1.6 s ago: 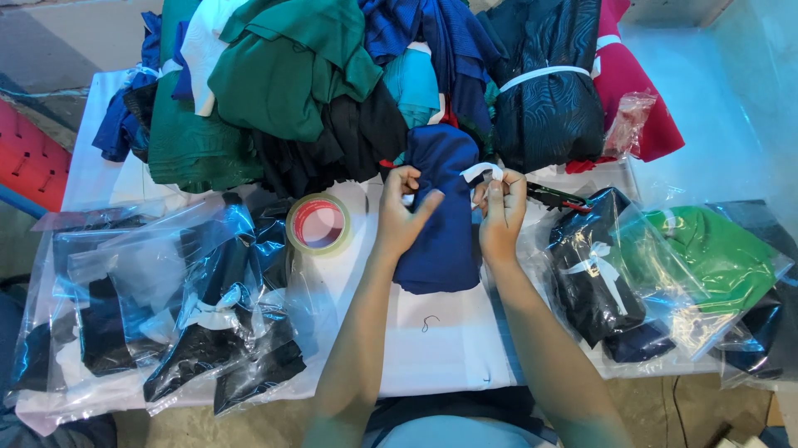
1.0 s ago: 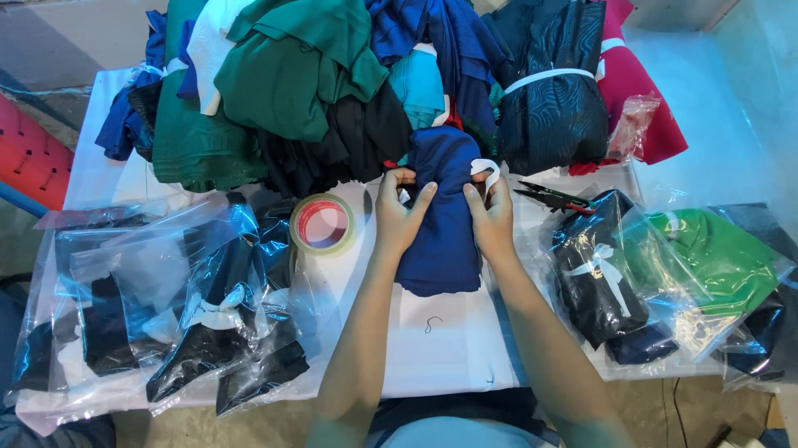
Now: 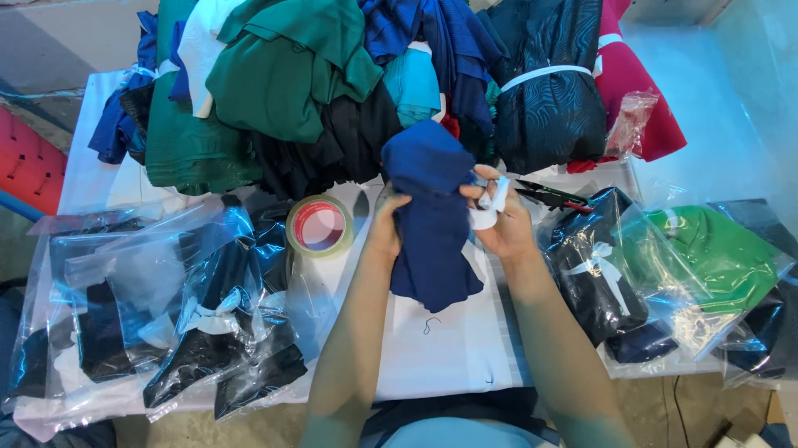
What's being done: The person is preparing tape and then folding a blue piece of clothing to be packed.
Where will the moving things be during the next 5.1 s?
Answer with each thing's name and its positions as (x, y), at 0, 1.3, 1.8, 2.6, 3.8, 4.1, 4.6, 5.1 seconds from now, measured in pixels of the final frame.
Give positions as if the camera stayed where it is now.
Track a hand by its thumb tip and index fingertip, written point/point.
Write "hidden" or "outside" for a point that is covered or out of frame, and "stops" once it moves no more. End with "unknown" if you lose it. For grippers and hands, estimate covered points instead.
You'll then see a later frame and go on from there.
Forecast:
navy blue fabric bundle: (433, 214) (446, 236) (444, 248) (422, 240) (426, 228) (436, 233) (454, 239) (447, 248)
white fabric tie strip: (489, 205) (515, 198) (504, 216) (482, 197) (535, 73) stops
left hand: (405, 186)/(409, 176) (388, 190)/(416, 201) (406, 184)/(443, 204) (404, 216)/(403, 199) (404, 205)/(408, 197) (458, 238)/(449, 193) (386, 191)/(418, 181) (427, 213)/(422, 188)
right hand: (488, 184)/(476, 167) (497, 183)/(492, 171) (486, 183)/(480, 170) (480, 182)/(455, 178) (449, 163)/(457, 146) (462, 197)/(453, 191) (481, 254)/(468, 222) (452, 213)/(449, 175)

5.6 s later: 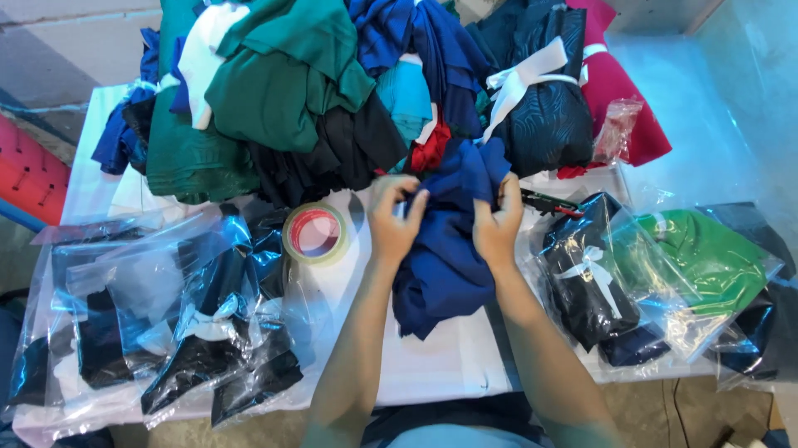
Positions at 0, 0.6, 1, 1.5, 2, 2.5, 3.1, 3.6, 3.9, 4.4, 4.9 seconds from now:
navy blue fabric bundle: (449, 241) (432, 247) (433, 247) (442, 239) (438, 246) (437, 247) (444, 242) (440, 241) stops
left hand: (425, 189)/(417, 185) (403, 188)/(403, 172) (425, 197)/(419, 202) (404, 187)/(402, 174) (410, 199)/(400, 167) (418, 194)/(408, 162) (411, 195)/(430, 193) (406, 207)/(423, 182) (415, 209)/(425, 176) (418, 217)/(425, 169) (423, 204)/(423, 172)
right hand: (480, 180)/(482, 174) (438, 202)/(434, 191) (430, 206)/(435, 190) (513, 186)/(516, 176) (427, 208)/(435, 198) (438, 199)/(439, 204) (505, 183)/(493, 171) (496, 185)/(513, 162) (426, 211)/(428, 208) (442, 199)/(439, 202) (450, 195)/(445, 200)

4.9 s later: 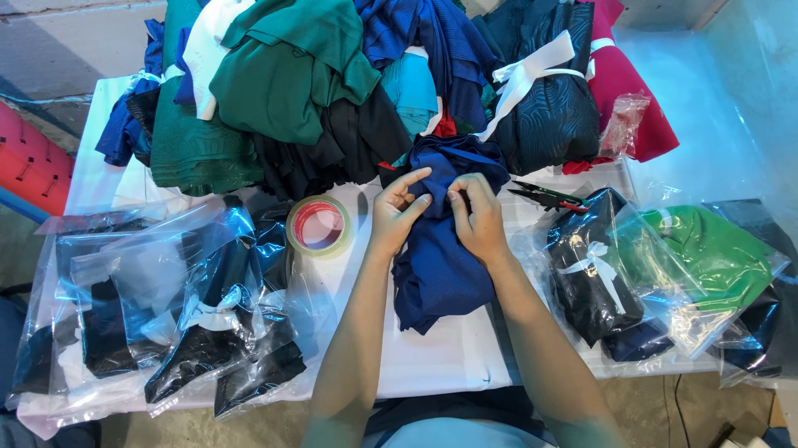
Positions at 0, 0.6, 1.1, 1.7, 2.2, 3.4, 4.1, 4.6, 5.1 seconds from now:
left hand: (427, 195)/(427, 164) (426, 192)/(430, 179) (421, 193)/(427, 172) (420, 200)/(434, 165) (429, 199)/(433, 167) (415, 191)/(422, 174) (425, 193)/(427, 174) (425, 192)/(424, 175) (417, 189)/(419, 173)
right hand: (454, 187)/(449, 192) (464, 189)/(455, 200) (486, 179)/(484, 155) (436, 201)/(436, 201) (448, 190)/(440, 193) (486, 179)/(503, 149) (439, 197)/(432, 189) (463, 183)/(448, 180) (479, 186)/(517, 148)

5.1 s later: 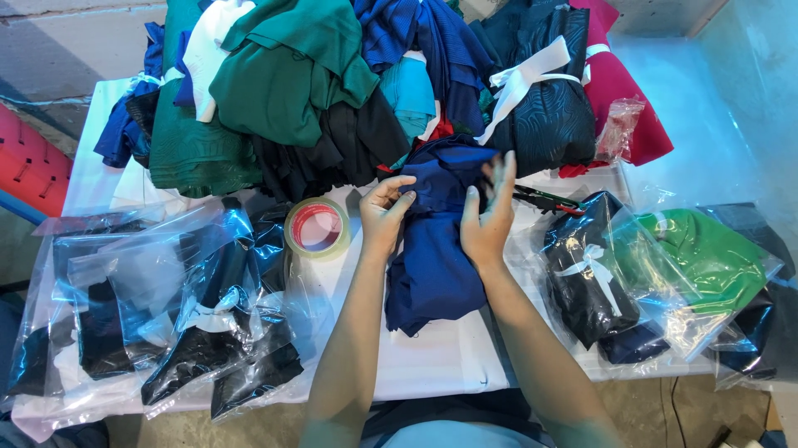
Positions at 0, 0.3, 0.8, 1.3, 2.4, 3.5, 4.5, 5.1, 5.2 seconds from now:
left hand: (415, 192)/(416, 176) (415, 192)/(417, 176) (417, 192)/(419, 174) (434, 203)/(438, 178) (425, 197)/(428, 192) (414, 184)/(414, 180) (425, 191)/(431, 182) (411, 188)/(408, 172) (414, 188)/(409, 173)
right hand: (476, 189)/(514, 151) (457, 187)/(448, 182) (484, 176)/(476, 171) (444, 188)/(444, 189) (465, 177)/(457, 187) (466, 183)/(462, 166) (446, 188)/(441, 191) (487, 174)/(498, 170) (469, 188)/(469, 181)

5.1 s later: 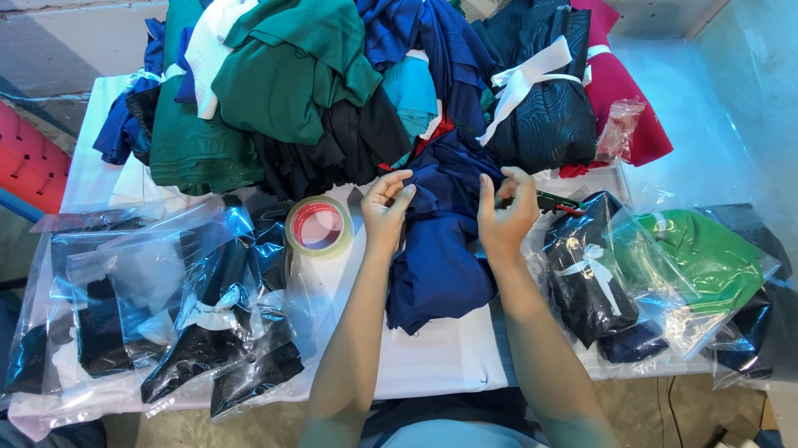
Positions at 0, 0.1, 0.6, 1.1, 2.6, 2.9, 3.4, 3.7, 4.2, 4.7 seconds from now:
left hand: (413, 186)/(411, 170) (416, 187)/(411, 171) (417, 189)/(411, 172) (428, 193)/(419, 176) (421, 190)/(413, 170) (416, 184)/(421, 170) (421, 188)/(428, 180) (419, 188)/(427, 181) (427, 190)/(420, 196) (455, 214)/(452, 202)
right hand: (490, 173)/(501, 169) (471, 187)/(472, 180) (489, 175)/(485, 165) (431, 198)/(436, 198) (428, 211)/(444, 175) (450, 189)/(448, 183) (486, 184)/(487, 170) (489, 176)/(487, 155) (488, 183)/(475, 175) (455, 190)/(470, 171)

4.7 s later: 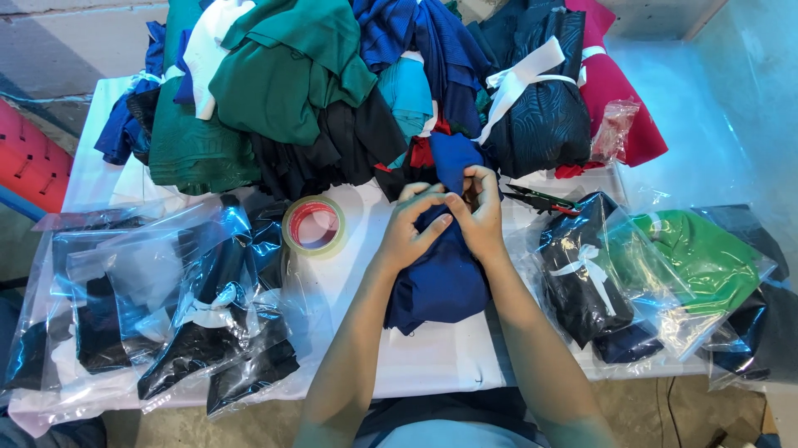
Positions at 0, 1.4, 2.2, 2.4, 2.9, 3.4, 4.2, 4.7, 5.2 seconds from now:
navy blue fabric bundle: (441, 251) (468, 226) (510, 152) (471, 165) (455, 226) (427, 263) stops
left hand: (450, 215)/(448, 202) (423, 195)/(436, 180) (458, 206)/(474, 187) (404, 200)/(435, 152) (412, 241)/(427, 228) (403, 164)/(437, 176) (422, 173)/(411, 168) (416, 177)/(422, 167) (417, 171)/(422, 173)
right hand: (451, 190)/(467, 172) (499, 168)/(489, 154) (605, 74)/(610, 46) (559, 96)/(574, 66) (522, 132)/(537, 109) (423, 180)/(431, 156) (471, 178)/(489, 166) (466, 178)/(467, 169) (476, 172)/(480, 159)

